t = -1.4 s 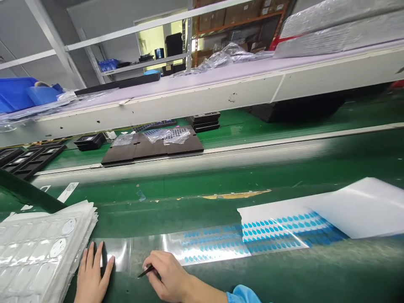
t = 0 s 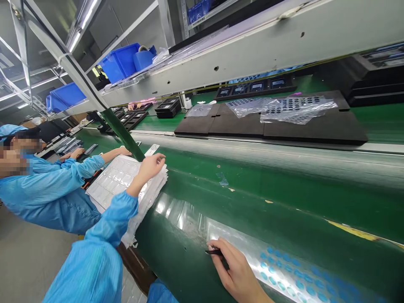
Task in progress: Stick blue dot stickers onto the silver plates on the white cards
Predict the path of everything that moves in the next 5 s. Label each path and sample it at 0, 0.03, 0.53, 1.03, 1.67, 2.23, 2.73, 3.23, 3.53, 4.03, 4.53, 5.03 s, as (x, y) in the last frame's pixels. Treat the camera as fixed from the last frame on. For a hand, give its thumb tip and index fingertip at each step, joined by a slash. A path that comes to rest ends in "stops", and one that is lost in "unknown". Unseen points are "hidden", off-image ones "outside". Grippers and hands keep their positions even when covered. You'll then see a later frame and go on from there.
black tweezers: (215, 252) (215, 252) (231, 249) (250, 245) (295, 244) (293, 245) (275, 233) stops
white card with round silver plate: (152, 150) (152, 150) (157, 149) (168, 142) (240, 255) (236, 254) (236, 249) stops
blue dot sticker: hidden hidden hidden hidden hidden (262, 251) (248, 242) stops
left hand: (164, 161)/(164, 159) (163, 156)/(162, 155) (159, 148)/(155, 147) (172, 135)/(168, 135) (227, 256)/(231, 221) (239, 257)/(244, 230) (241, 258)/(246, 231) (243, 257)/(246, 230) (241, 258)/(246, 231) (243, 255)/(247, 231) (243, 257)/(246, 230) (242, 256)/(246, 226)

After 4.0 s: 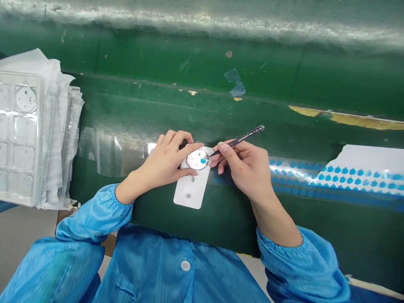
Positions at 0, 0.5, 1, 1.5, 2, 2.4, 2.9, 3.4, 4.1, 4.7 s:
black tweezers: (235, 142) (236, 142) (236, 144) (248, 155) (229, 162) (225, 169) (207, 190) (199, 189) (201, 193) (201, 189)
white card with round silver plate: (193, 178) (193, 178) (191, 178) (203, 192) (224, 209) (205, 203) (192, 205) (177, 190) (161, 193) (162, 191)
blue dot sticker: (203, 161) (204, 161) (203, 162) (209, 177) (217, 184) (225, 192) hidden hidden hidden hidden
left hand: (196, 171)/(201, 147) (195, 173)/(201, 146) (195, 172)/(201, 142) (203, 178)/(194, 152) (210, 183)/(200, 153) (205, 166)/(193, 149) (192, 159)/(179, 154) (183, 146)/(184, 139) (177, 143)/(176, 133) (173, 141)/(172, 132)
right hand: (217, 142)/(213, 151) (217, 143)/(213, 151) (216, 146)/(213, 151) (231, 160)/(221, 152) (208, 167)/(212, 175) (205, 173)/(201, 166) (191, 186)/(190, 165) (188, 184)/(184, 165) (187, 188)/(190, 197) (189, 185)/(190, 192)

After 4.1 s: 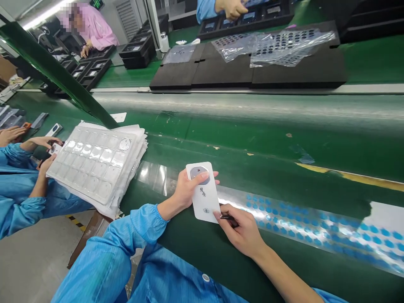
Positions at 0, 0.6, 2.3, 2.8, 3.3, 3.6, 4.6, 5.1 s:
black tweezers: (229, 219) (228, 215) (313, 179) (328, 182) (327, 184) (272, 193) (254, 181) (249, 182)
white card with round silver plate: (204, 193) (204, 190) (333, 128) stops
white card with round silver plate: (117, 118) (117, 118) (122, 118) (153, 117) (164, 105) (233, 174) (217, 208) (217, 207)
left hand: (211, 173)/(209, 170) (208, 172)/(206, 169) (147, 118)/(141, 116) (154, 117)/(144, 115) (166, 97)/(153, 89) (222, 157)/(220, 141) (213, 218)/(225, 187) (214, 218)/(226, 188)
right hand: (217, 213)/(219, 222) (218, 209)/(219, 217) (297, 175)/(291, 178) (313, 176)/(302, 175) (320, 181)/(295, 177) (260, 193)/(253, 198) (242, 181)/(241, 187) (236, 181)/(238, 187)

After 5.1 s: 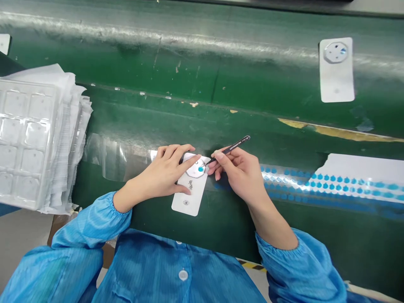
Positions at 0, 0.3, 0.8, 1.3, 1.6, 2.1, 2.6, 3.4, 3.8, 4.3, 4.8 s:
black tweezers: (228, 151) (228, 151) (229, 152) (227, 152) (265, 159) (226, 165) (218, 171) (209, 184) (217, 176) (230, 170) (224, 180)
white card with round silver plate: (191, 185) (191, 185) (191, 184) (190, 184) (194, 186) (211, 189) (195, 183) (189, 184) (193, 189) (208, 195) (198, 194)
left hand: (187, 191)/(200, 158) (186, 190)/(200, 158) (187, 190)/(200, 158) (185, 190)/(197, 151) (197, 187)/(197, 159) (209, 184)/(206, 152) (205, 169)/(195, 146) (203, 168)/(186, 160) (195, 169)/(194, 154) (208, 183)/(215, 168) (195, 172)/(197, 154)
right hand: (213, 151)/(213, 156) (214, 152)/(214, 157) (213, 152)/(213, 157) (213, 155)/(211, 157) (250, 158)/(233, 158) (211, 170)/(206, 175) (206, 176)/(204, 179) (197, 181)/(193, 173) (204, 178)/(200, 179) (213, 173)/(214, 184) (210, 186)/(204, 184)

